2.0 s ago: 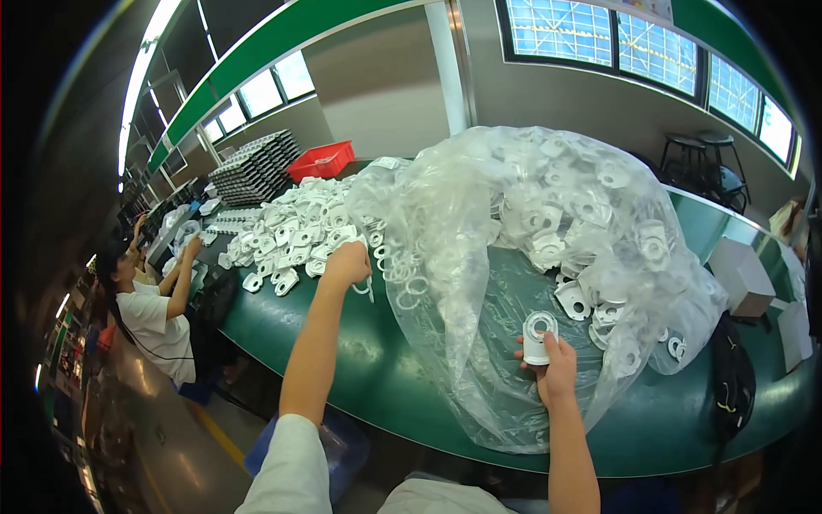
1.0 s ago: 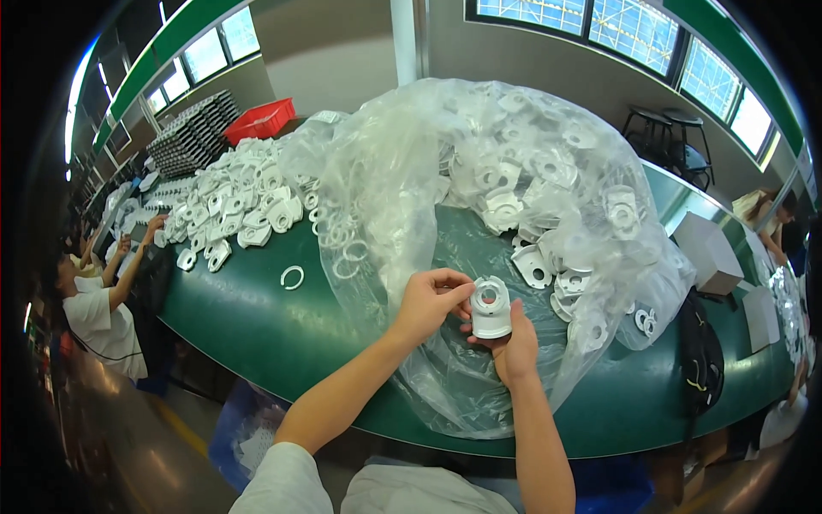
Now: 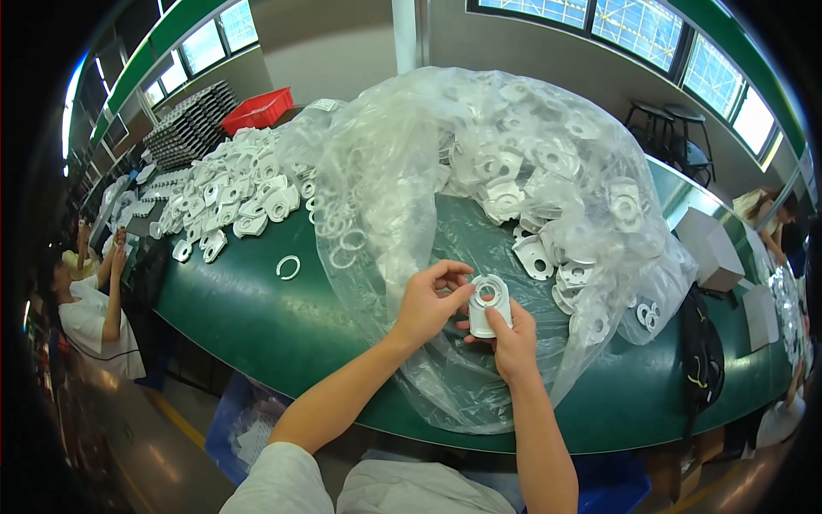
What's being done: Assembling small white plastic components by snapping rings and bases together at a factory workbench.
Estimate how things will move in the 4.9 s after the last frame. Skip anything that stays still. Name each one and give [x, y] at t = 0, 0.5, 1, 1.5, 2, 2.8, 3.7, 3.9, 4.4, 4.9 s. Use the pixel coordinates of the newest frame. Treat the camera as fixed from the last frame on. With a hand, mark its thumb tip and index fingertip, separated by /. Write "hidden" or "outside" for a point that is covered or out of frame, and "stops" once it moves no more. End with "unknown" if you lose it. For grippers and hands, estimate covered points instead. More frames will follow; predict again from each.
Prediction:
white plastic base plate: [489, 307] [483, 308] [477, 318] [471, 331] [477, 321] [481, 315] [486, 312] stops
thin white plastic ring: [478, 289] [476, 292] [477, 299] [469, 316] [476, 303] [481, 299] [486, 299] stops
left hand: [471, 283]/[472, 278] [466, 285]/[471, 283] [478, 297]/[486, 290] [471, 306]/[477, 300] [470, 296]/[475, 291] [469, 302]/[478, 281] [476, 317]/[486, 283] [478, 319]/[487, 285] [470, 292]/[480, 291] [477, 313]/[487, 289]
right hand: [488, 306]/[478, 292] [486, 305]/[474, 294] [487, 303]/[470, 303] [485, 306]/[469, 323] [488, 307]/[475, 313] [495, 305]/[476, 295] [488, 319]/[484, 299] [488, 320]/[485, 299] [499, 304]/[480, 290] [494, 317]/[487, 290]

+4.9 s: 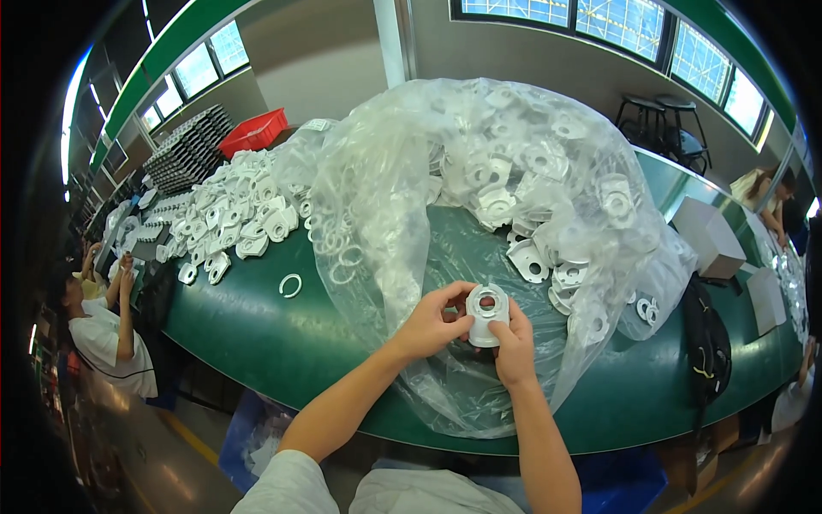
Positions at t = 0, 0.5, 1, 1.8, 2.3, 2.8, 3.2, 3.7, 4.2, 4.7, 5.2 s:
white plastic base plate: [487, 316] [484, 314] [218, 224] hidden hidden hidden hidden hidden hidden hidden hidden
thin white plastic ring: [487, 302] [486, 300] [217, 216] hidden hidden hidden hidden hidden hidden hidden hidden
thin white plastic ring: [290, 285] [290, 285] [290, 285] [290, 285] [290, 285] [290, 285] [290, 285] [290, 285] [290, 285] [306, 249] [460, 305]
white plastic base plate: [528, 261] [528, 261] [528, 261] [528, 261] [478, 253] [510, 290] [484, 292] [483, 311] [486, 313] [477, 307] [467, 321]
small round white insert: [631, 297] [631, 297] [631, 297] [631, 297] [631, 297] [631, 297] [635, 297] [489, 295] [488, 297] [476, 292] [462, 307]
left hand: [475, 319]/[483, 295] [471, 316]/[476, 290] [226, 237]/[217, 229] [496, 276]/[502, 264] [487, 265]/[486, 253] [594, 307]/[605, 303] [621, 315]/[628, 307] [482, 287]/[482, 272] [347, 279]/[342, 273] [298, 244]/[306, 239] [469, 294]/[471, 286]
right hand: [492, 322]/[484, 296] [494, 316]/[485, 299] [490, 306]/[467, 317] [514, 293]/[506, 290] [516, 296]/[518, 283] [514, 289]/[517, 273] [482, 299]/[485, 279] [482, 316]/[484, 289] [493, 301]/[481, 294] [497, 294]/[479, 293] [474, 334]/[463, 302]

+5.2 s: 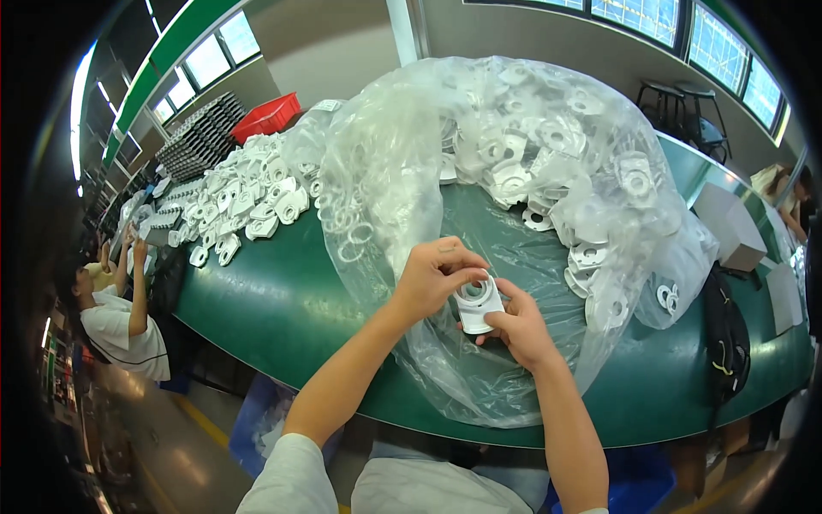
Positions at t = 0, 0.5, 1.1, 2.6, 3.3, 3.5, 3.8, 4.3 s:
thin white plastic ring: [473, 285] [476, 292] [494, 276] [488, 293] [501, 281] stops
white plastic base plate: [479, 303] [482, 311] [497, 293] [493, 311] [501, 294] [501, 292] [497, 303] [502, 299]
small round white insert: [475, 288] [478, 296] [499, 279] [490, 297] [501, 282] [501, 281] [497, 291] [502, 285]
left hand: [483, 274]/[484, 266] [484, 285]/[489, 271] [481, 272]/[488, 270] [489, 282]/[492, 274] [494, 302]/[502, 279] [494, 298]/[503, 272] [491, 286]/[500, 279] [486, 282]/[499, 265]
right hand: [486, 317]/[477, 283] [479, 310]/[473, 286] [497, 297]/[498, 273] [512, 284]/[496, 302] [502, 302]/[500, 279] [504, 300]/[499, 282] [503, 295]/[497, 291] [517, 283]/[501, 286]

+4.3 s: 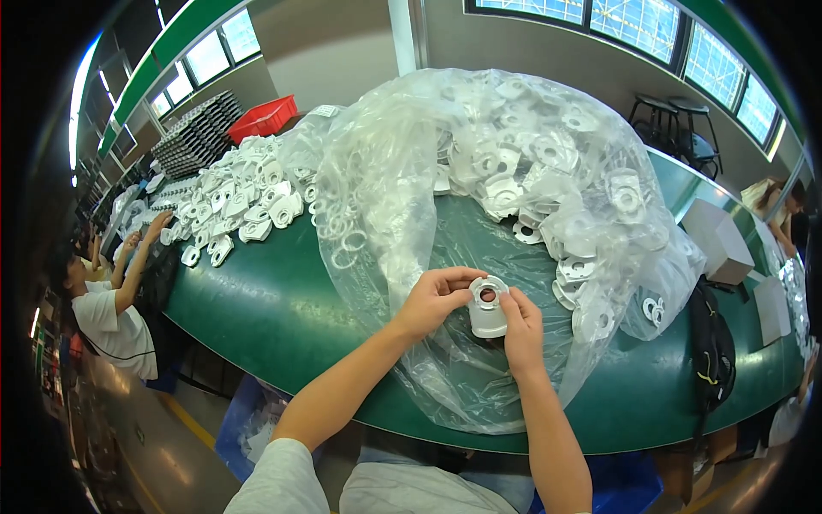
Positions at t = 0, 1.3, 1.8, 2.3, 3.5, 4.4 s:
large clear plastic bag: [487, 226] [487, 226] [501, 214] [502, 201] [532, 193] [505, 214]
left hand: [472, 292]/[485, 275] [486, 264]/[497, 245] [519, 178]/[503, 154] [505, 112]/[507, 112] [533, 86]/[544, 80] [503, 225]/[505, 197]
right hand: [503, 293]/[487, 296] [516, 285]/[501, 291] [505, 290]/[493, 296] [490, 294]/[482, 299] [483, 291]/[477, 295] [477, 295]/[474, 297]

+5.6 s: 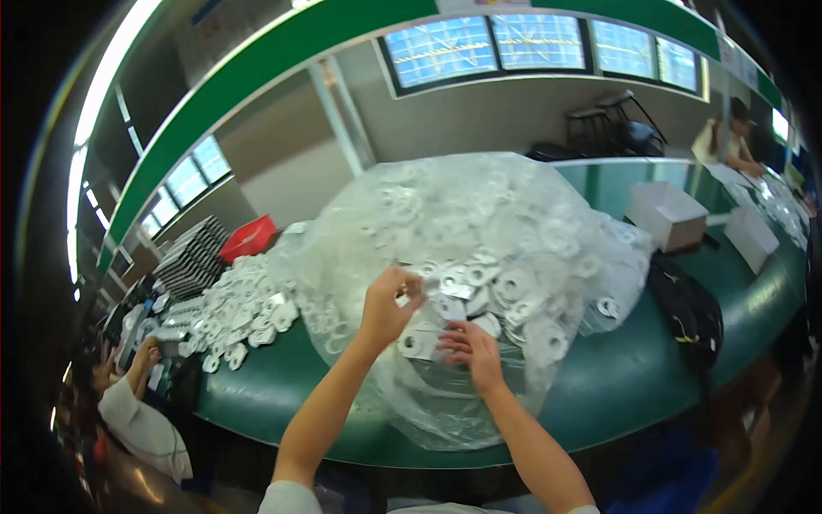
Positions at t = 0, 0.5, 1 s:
small round white insert: [608, 307] [598, 305] [571, 304]
white plastic base plate: [416, 288] [443, 335] [448, 337]
left hand: [420, 302]/[419, 285] [583, 320]/[590, 319] [558, 302]/[566, 289]

